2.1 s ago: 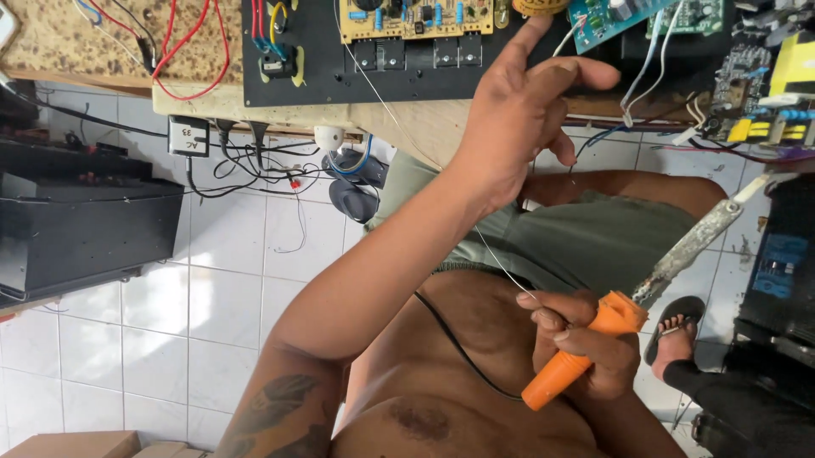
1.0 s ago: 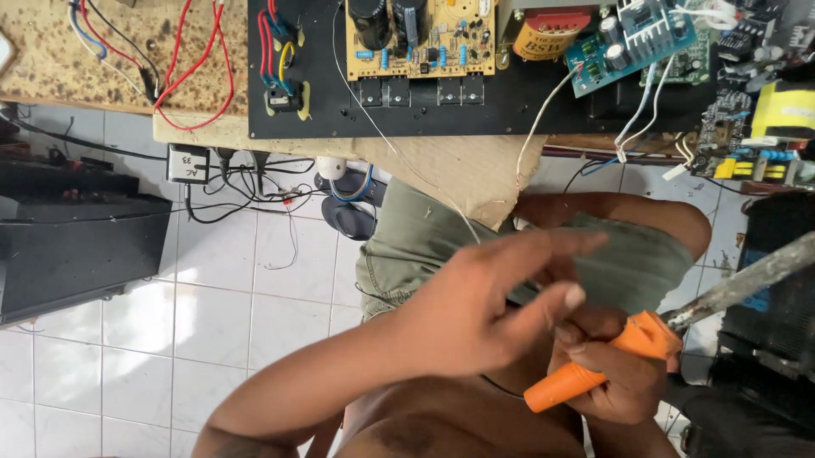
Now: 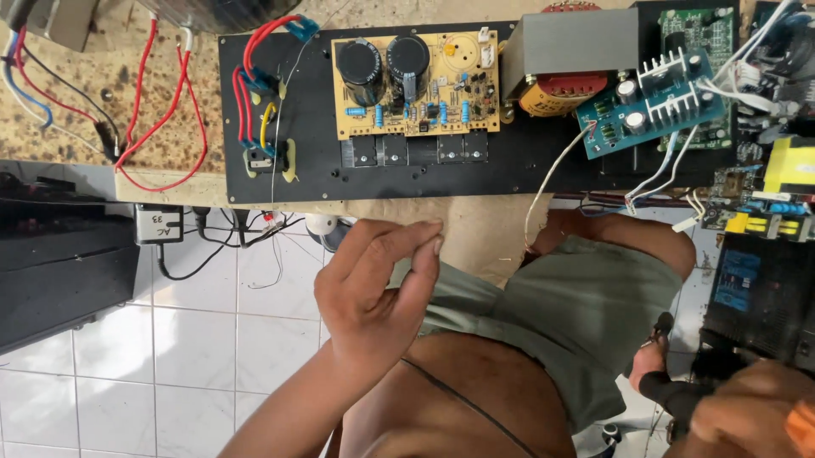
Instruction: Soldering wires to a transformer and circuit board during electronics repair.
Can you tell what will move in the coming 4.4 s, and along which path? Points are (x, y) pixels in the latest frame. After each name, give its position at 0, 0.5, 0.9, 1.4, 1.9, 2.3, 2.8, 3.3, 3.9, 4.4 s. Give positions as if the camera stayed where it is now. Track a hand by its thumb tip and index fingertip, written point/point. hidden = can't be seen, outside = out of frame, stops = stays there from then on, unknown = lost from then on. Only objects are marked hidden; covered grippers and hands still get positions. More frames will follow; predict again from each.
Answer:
orange-handled soldering iron: (802, 426) (685, 333) (643, 286) (634, 282) (627, 273) (630, 280) (624, 265) (623, 265) (688, 303) (718, 293)
thin silver solder wire: (275, 216) (508, 140) (505, 140) (502, 139) (506, 134) (509, 130) (512, 130) (511, 129) (534, 134) (536, 131)
left hand: (432, 237)/(430, 231) (483, 159)/(478, 171) (484, 156)/(479, 170) (479, 155)/(478, 168) (480, 149)/(481, 162) (479, 146)/(488, 157) (482, 142)/(494, 151) (481, 145)/(491, 154) (514, 139)/(514, 159) (519, 130)/(513, 162)
right hand: (690, 418)/outside (716, 367)/(678, 364) (696, 317)/(669, 327) (658, 316)/(648, 327) (646, 319)/(658, 309) (676, 302)/(645, 310) (638, 305)/(655, 293) (632, 311)/(653, 293) (739, 356)/(722, 355) (781, 339)/(753, 316)

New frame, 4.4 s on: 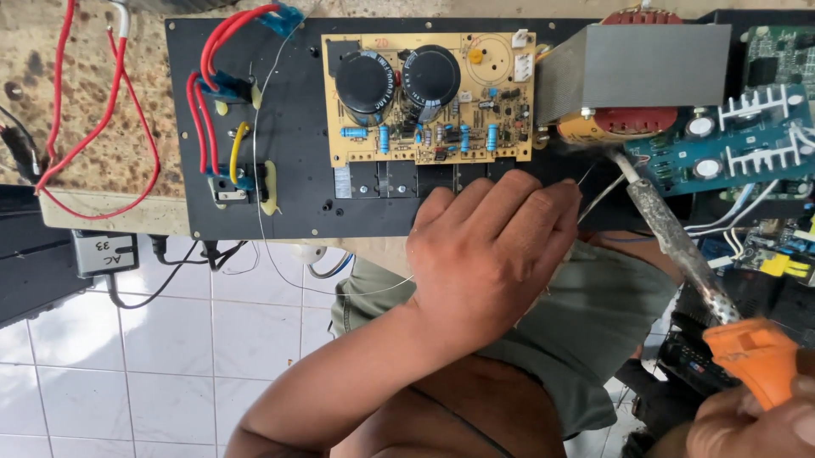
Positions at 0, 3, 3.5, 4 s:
orange-handled soldering iron: (731, 321) (769, 338) (711, 388) (691, 375)
thin silver solder wire: (585, 176) (533, 252) (530, 308) (537, 313)
left hand: (562, 172)/(552, 211) (498, 266)/(502, 267) (494, 315)/(504, 317) (505, 318)/(510, 325)
right hand: (799, 380)/(763, 345) outside/(789, 405) (778, 405)/(766, 431) outside/(758, 407)

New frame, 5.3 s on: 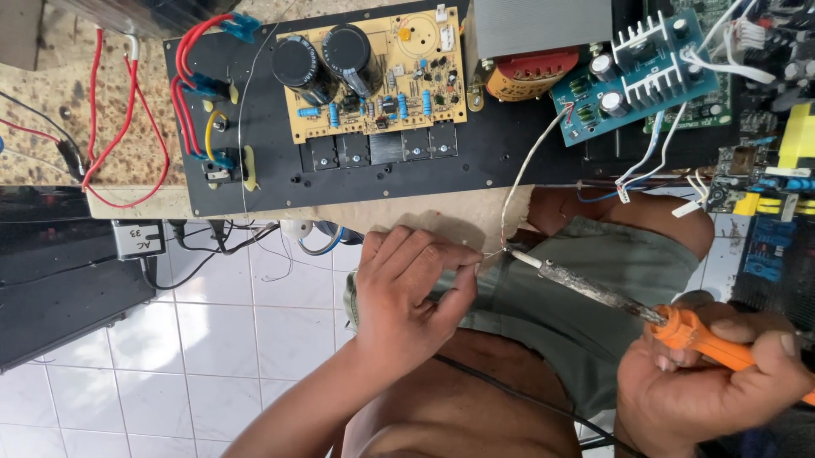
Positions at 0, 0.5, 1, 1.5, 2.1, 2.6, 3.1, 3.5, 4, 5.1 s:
orange-handled soldering iron: (660, 319) (657, 319) (683, 325) (663, 312) (648, 302) (643, 301) (641, 301) (642, 301) (660, 307) (805, 344)
thin silver solder wire: (490, 256) (493, 256) (278, 272) (299, 259) (492, 255) (492, 251) (493, 248) (494, 244) (499, 274) (268, 162)
left hand: (465, 259)/(471, 263) (469, 255)/(476, 262) (453, 256)/(458, 253) (472, 267)/(489, 260) (477, 257)/(485, 276) (478, 254)/(485, 277) (473, 250)/(485, 273) (476, 249)/(486, 271) (482, 286)/(484, 301) (499, 214)/(521, 214)
right hand: (778, 340)/(717, 342) (772, 338)/(716, 341) (799, 351)/(738, 351) (778, 342)/(713, 332) (746, 325)/(695, 319) (739, 318)/(689, 318) (737, 320)/(690, 320) (739, 319)/(692, 321) (760, 331)/(709, 329) outside/(769, 384)

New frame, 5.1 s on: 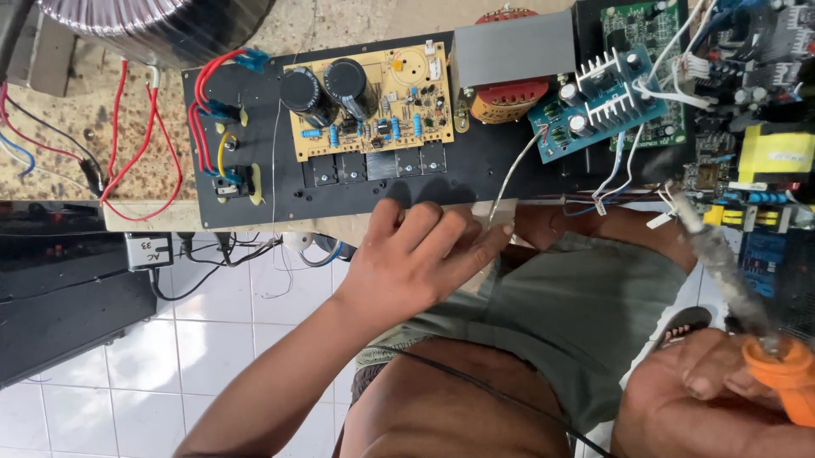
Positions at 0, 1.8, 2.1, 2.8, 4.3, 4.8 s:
orange-handled soldering iron: (768, 343) (792, 156) (780, 188) (699, 215) (688, 323) (642, 325)
blue circuit board with heatsinks: (596, 106) (622, 158) (573, 202) (527, 208) (523, 207) (532, 202)
left hand: (485, 225)/(503, 224) (495, 291)/(527, 284) (478, 340)/(531, 326) (486, 218)/(489, 209) (505, 135)/(501, 150) (504, 129)/(504, 149)
right hand: (812, 445)/(741, 384) (616, 200)/(744, 189) (586, 232)/(711, 242) (554, 252)/(637, 261) (751, 369)/(725, 366) (655, 369)/(662, 356)

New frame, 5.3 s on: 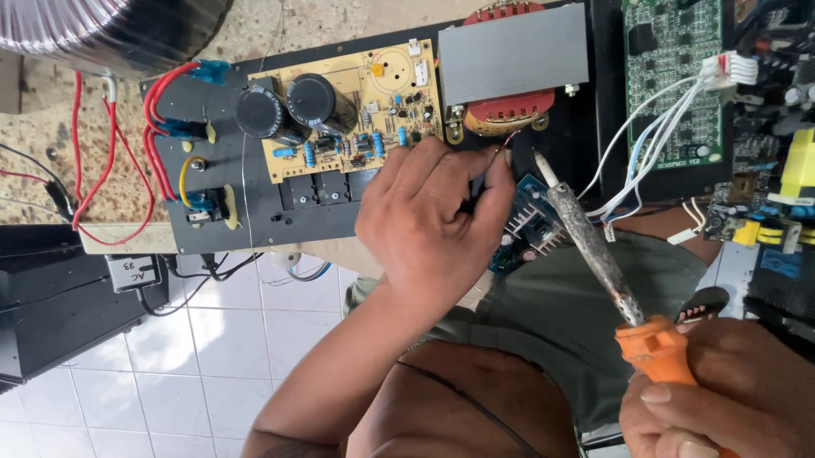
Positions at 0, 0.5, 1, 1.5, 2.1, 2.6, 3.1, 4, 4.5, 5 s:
orange-handled soldering iron: (639, 323) (621, 298) (616, 293) (611, 292) (658, 324) (634, 312) (616, 291) (617, 289) (720, 326) (802, 421)
right hand: (669, 418)/(646, 367) (650, 379)/(632, 343) (646, 372)/(631, 341) (644, 367)/(624, 340) (690, 381)/(674, 396) (667, 388)/(647, 356) (651, 372)/(631, 344) (656, 363)/(636, 341) (740, 342)/(740, 394) (734, 450)/(786, 391)

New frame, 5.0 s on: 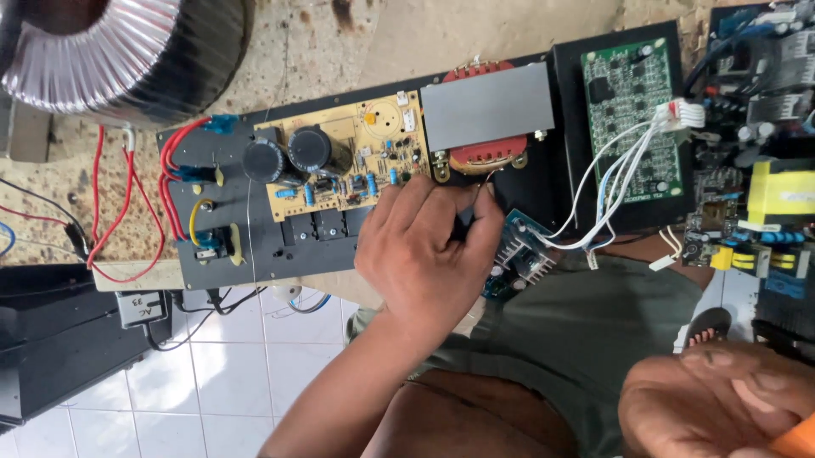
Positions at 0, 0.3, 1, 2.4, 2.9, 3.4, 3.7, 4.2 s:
orange-handled soldering iron: (792, 440) (795, 389) (655, 303) (643, 287) stops
left hand: (476, 183)/(473, 215) (478, 182)/(467, 225) (482, 184)/(473, 216) (481, 186)/(477, 208) (490, 189)/(470, 199) (464, 191)/(460, 204) (481, 207)/(461, 223) (480, 213)/(463, 235)
right hand: outside/(773, 410) (721, 416)/(725, 365) (489, 321)/(592, 342) (499, 310)/(575, 326) (510, 314)/(584, 334) (510, 312)/(581, 332) (509, 315)/(583, 333) (513, 316)/(588, 336)

